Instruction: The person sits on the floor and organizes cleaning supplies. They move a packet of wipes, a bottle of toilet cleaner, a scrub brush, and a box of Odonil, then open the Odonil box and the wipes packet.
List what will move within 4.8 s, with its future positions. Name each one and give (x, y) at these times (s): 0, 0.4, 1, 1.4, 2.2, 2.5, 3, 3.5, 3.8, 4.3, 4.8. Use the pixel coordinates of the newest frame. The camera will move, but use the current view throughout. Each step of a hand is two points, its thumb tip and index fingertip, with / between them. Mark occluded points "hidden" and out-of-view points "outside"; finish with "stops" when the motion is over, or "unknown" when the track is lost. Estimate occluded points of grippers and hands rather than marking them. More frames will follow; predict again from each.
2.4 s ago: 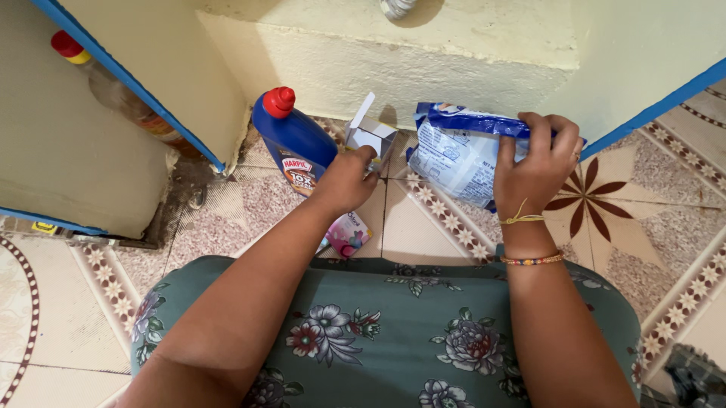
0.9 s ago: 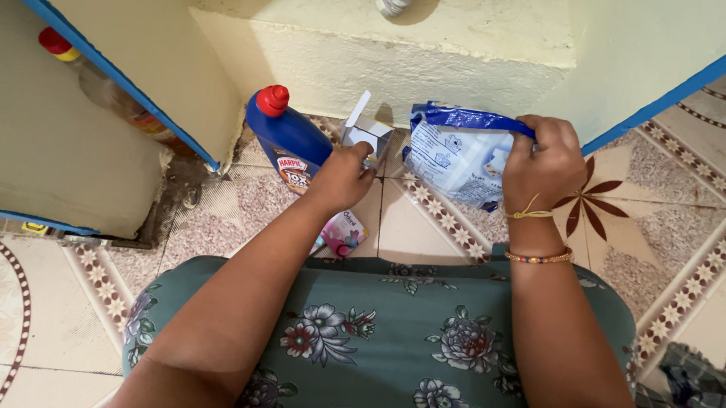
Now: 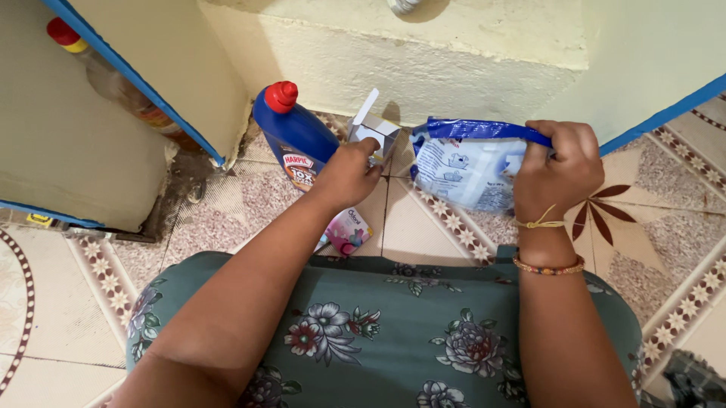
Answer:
blue and white Surf Excel packet: (476, 164) (458, 176) (444, 175) stops
left hand: (379, 167)/(377, 149) (376, 163)/(377, 146) (372, 142)/(375, 125) (383, 156)/(373, 145) (377, 156)/(376, 144) (369, 158)/(375, 152) (372, 161)/(384, 159) (377, 175)/(376, 169) (373, 172)/(375, 164) (398, 165)/(384, 160) (396, 155)/(387, 156)
right hand: (541, 136)/(532, 130) (519, 137)/(510, 137) (498, 138)/(495, 131) (492, 139)/(493, 128) (471, 146)/(475, 132) (477, 141)/(480, 142) (469, 139)/(479, 141) (476, 138)/(482, 145) (474, 140)/(482, 145) (511, 128)/(526, 121) (537, 134)/(537, 136)

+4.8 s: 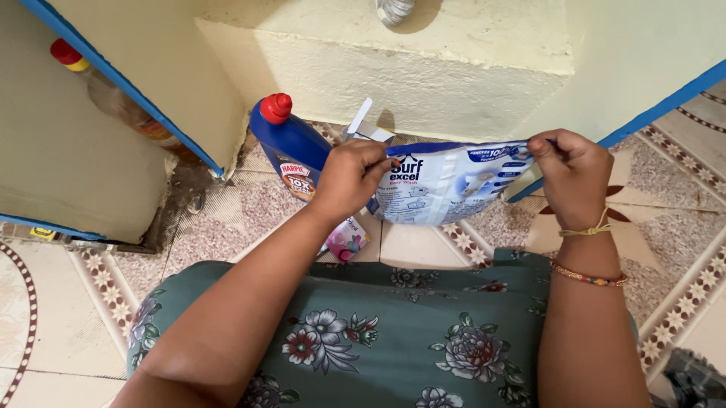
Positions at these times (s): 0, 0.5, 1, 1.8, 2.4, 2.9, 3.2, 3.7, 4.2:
left hand: (391, 162)/(382, 163) (376, 152)/(369, 155) (386, 142)/(368, 130) (384, 145)/(385, 132) (382, 139)/(382, 137) (383, 141)/(376, 129) (382, 145)/(367, 131) (383, 143)/(381, 135) (389, 145)/(382, 123)
right hand: (529, 139)/(530, 140) (522, 133)/(522, 141) (516, 141)/(522, 137) (496, 150)/(504, 134) (499, 147)/(507, 145) (496, 144)/(517, 134) (523, 129)/(533, 134) (527, 130)/(521, 142) (499, 143)/(498, 124)

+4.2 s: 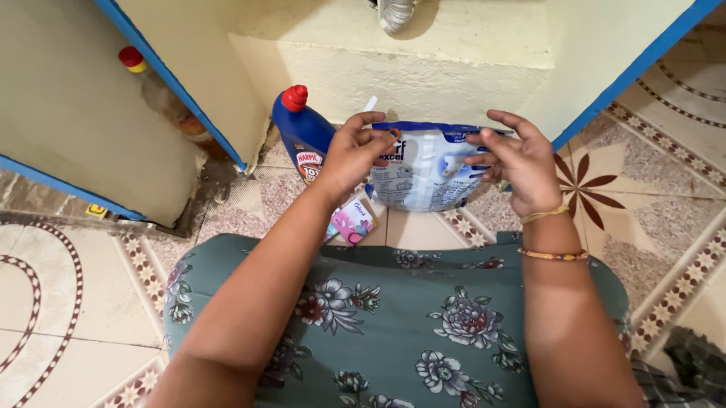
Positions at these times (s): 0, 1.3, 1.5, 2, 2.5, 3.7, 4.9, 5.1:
left hand: (391, 135)/(384, 118) (388, 131)/(387, 120) (390, 131)/(390, 122) (389, 134)/(390, 125) (385, 134)/(387, 129) (392, 129)/(383, 126) (415, 161)/(426, 137) (408, 159)/(419, 137)
right hand: (489, 131)/(489, 116) (499, 134)/(499, 125) (500, 134)/(500, 127) (495, 135)/(503, 121) (496, 136)/(502, 128) (458, 136)/(468, 121) (457, 137)/(463, 132) (459, 138)/(463, 131)

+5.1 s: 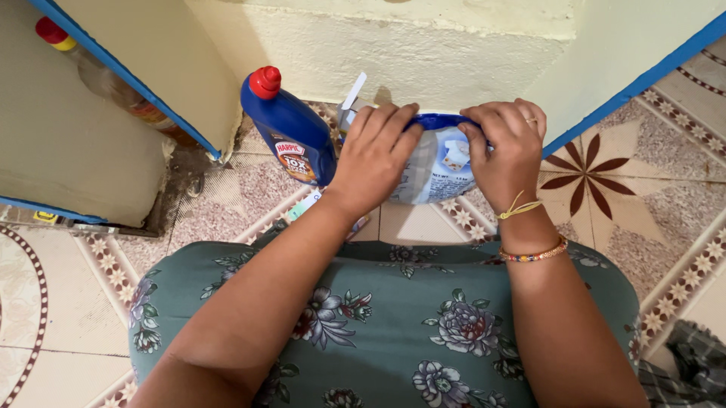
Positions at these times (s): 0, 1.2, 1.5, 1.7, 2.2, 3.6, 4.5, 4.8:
left hand: (404, 150)/(417, 125) (380, 134)/(387, 130) (387, 138)/(389, 137) (387, 142)/(389, 140) (390, 150)/(390, 146) (407, 151)/(410, 124) (395, 147)/(398, 141) (396, 147)/(399, 140)
right hand: (462, 125)/(467, 117) (501, 124)/(496, 126) (503, 121)/(500, 126) (509, 121)/(510, 133) (507, 132)/(505, 134) (477, 131)/(487, 129) (459, 139)/(470, 121) (442, 150)/(445, 129)

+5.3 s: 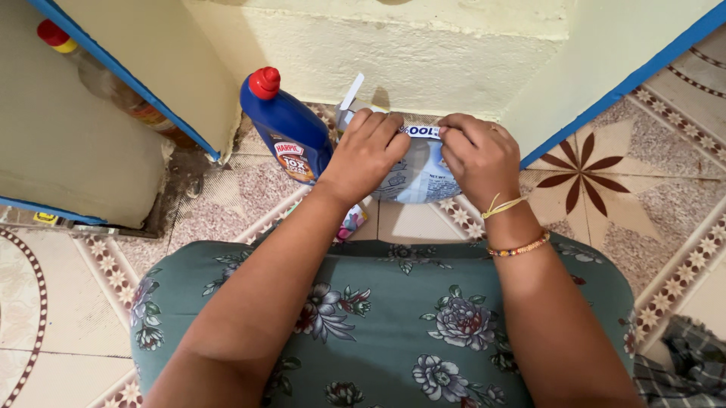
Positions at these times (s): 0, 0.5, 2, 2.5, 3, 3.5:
left hand: (395, 148)/(399, 142) (394, 148)/(398, 142) (397, 143)/(398, 128) (412, 138)/(412, 115) (405, 144)/(412, 122) (389, 144)/(403, 127)
right hand: (443, 138)/(444, 134) (465, 128)/(453, 129) (437, 130)/(437, 132) (433, 130)/(434, 135) (431, 139)/(430, 138) (438, 146)/(446, 127)

